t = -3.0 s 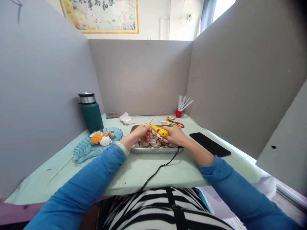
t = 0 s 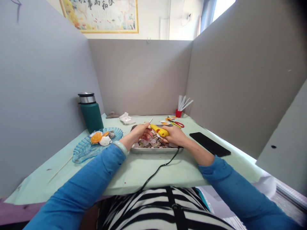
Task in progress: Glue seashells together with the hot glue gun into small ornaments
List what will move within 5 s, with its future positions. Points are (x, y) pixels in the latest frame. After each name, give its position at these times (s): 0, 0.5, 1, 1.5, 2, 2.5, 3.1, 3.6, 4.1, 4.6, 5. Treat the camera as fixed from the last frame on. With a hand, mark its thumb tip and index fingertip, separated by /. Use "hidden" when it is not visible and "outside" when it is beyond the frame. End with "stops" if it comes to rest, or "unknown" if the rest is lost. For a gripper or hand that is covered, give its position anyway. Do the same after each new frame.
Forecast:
left hand: (149, 123)/(152, 130) (150, 126)/(152, 130) stops

